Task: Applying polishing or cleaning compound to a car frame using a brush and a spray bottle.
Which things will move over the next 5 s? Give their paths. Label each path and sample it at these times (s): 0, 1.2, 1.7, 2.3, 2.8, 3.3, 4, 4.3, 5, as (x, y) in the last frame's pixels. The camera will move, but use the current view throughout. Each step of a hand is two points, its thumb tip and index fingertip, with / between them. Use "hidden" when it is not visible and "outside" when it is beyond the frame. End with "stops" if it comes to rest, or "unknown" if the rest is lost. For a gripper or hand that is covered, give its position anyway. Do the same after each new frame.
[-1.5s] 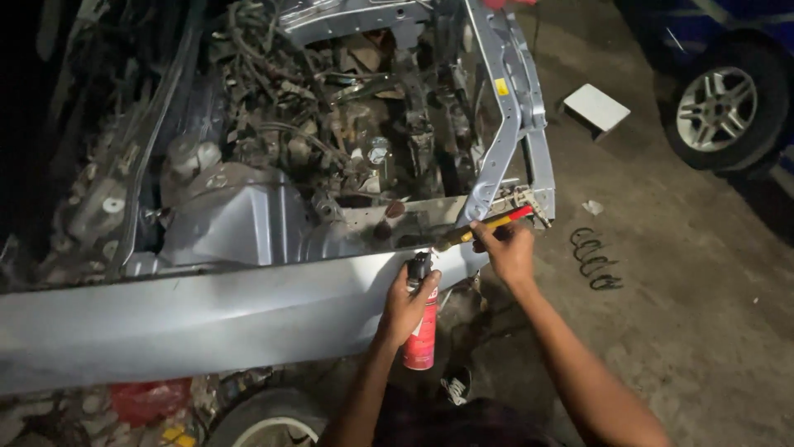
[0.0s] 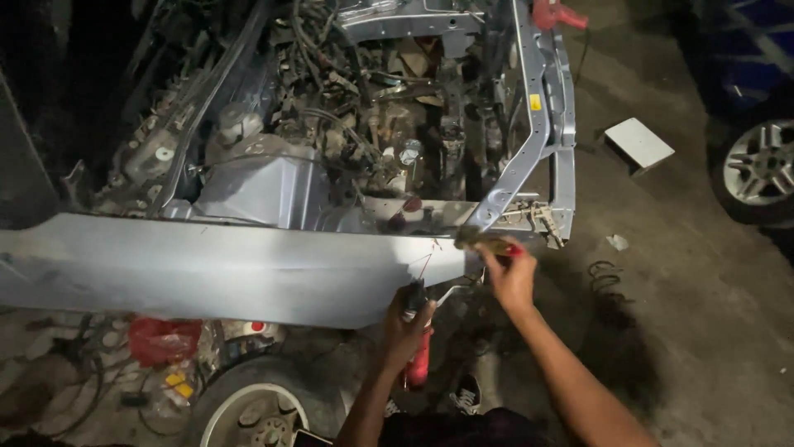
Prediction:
red spray can with black nozzle: (418, 341) (450, 339) (441, 341) (404, 344) (384, 338) (388, 334) (433, 326) (447, 324) (451, 294)
yellow paintbrush with red tip: (489, 245) (481, 254) (478, 240) (438, 260) (449, 240) (461, 253) (508, 252) (518, 228) (502, 204)
left hand: (432, 303)/(425, 298) (460, 298)/(446, 285) (450, 300)/(438, 287) (417, 303)/(410, 293) (400, 303)/(396, 298) (409, 297)/(399, 290) (457, 291)/(444, 283) (466, 283)/(451, 276) (467, 240)/(454, 242)
right hand: (478, 252)/(482, 246) (489, 257)/(485, 259) (481, 249)/(476, 241) (435, 263)/(437, 266) (435, 246)/(436, 245) (450, 256)/(460, 254) (492, 251)/(503, 252) (503, 226)/(512, 230) (494, 204)/(506, 211)

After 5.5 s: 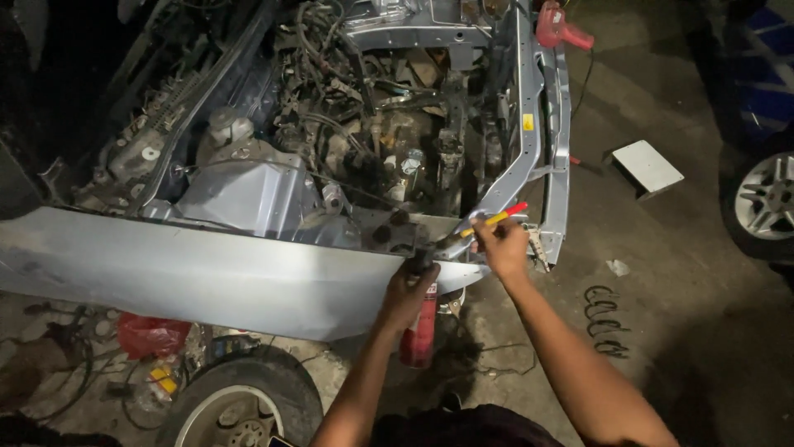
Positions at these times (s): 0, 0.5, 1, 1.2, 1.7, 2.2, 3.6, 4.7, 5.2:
red spray can with black nozzle: (419, 317) (422, 319) (415, 325) (419, 325) (440, 362) (510, 365) (569, 237) (592, 154) (524, 138)
yellow paintbrush with red tip: (484, 225) (479, 234) (487, 239) (506, 255) (500, 294) (559, 270) (573, 146) (573, 109) (514, 122)
left hand: (436, 264)/(429, 264) (440, 264)/(431, 262) (427, 276)/(416, 267) (437, 295)/(416, 272) (451, 329)/(443, 313) (512, 321)/(480, 296) (555, 207)/(531, 210) (570, 140)/(535, 167) (524, 133)/(494, 140)
right hand: (471, 225)/(481, 235) (466, 236)/(477, 243) (475, 234)/(487, 245) (487, 247)/(496, 253) (494, 291)/(493, 295) (534, 278)/(533, 282) (559, 158)/(556, 157) (561, 115)/(557, 120) (506, 123)/(497, 131)

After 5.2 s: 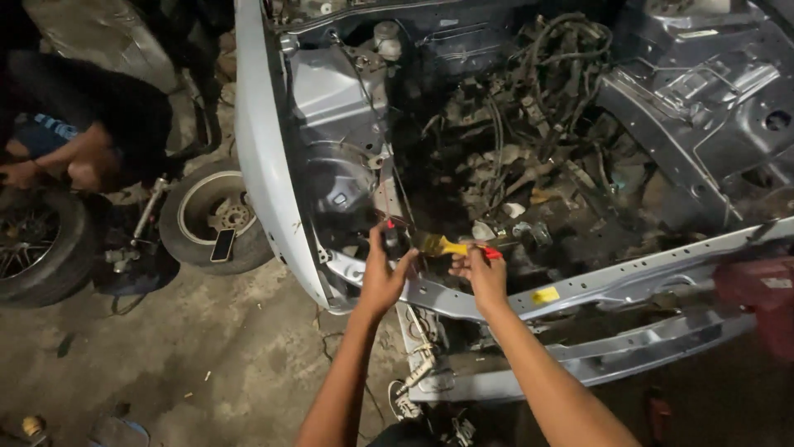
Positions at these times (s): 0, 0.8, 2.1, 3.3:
red spray can with black nozzle: (395, 248) (375, 235) (353, 231) (427, 257)
yellow paintbrush with red tip: (457, 248) (418, 251) (405, 256) (469, 260)
left hand: (416, 252)/(392, 224) (397, 239)/(390, 230) (361, 234)/(359, 221) (621, 316)/(606, 279)
right hand: (468, 247)/(460, 244) (429, 268)/(430, 257) (398, 269)/(406, 271) (738, 333)/(750, 326)

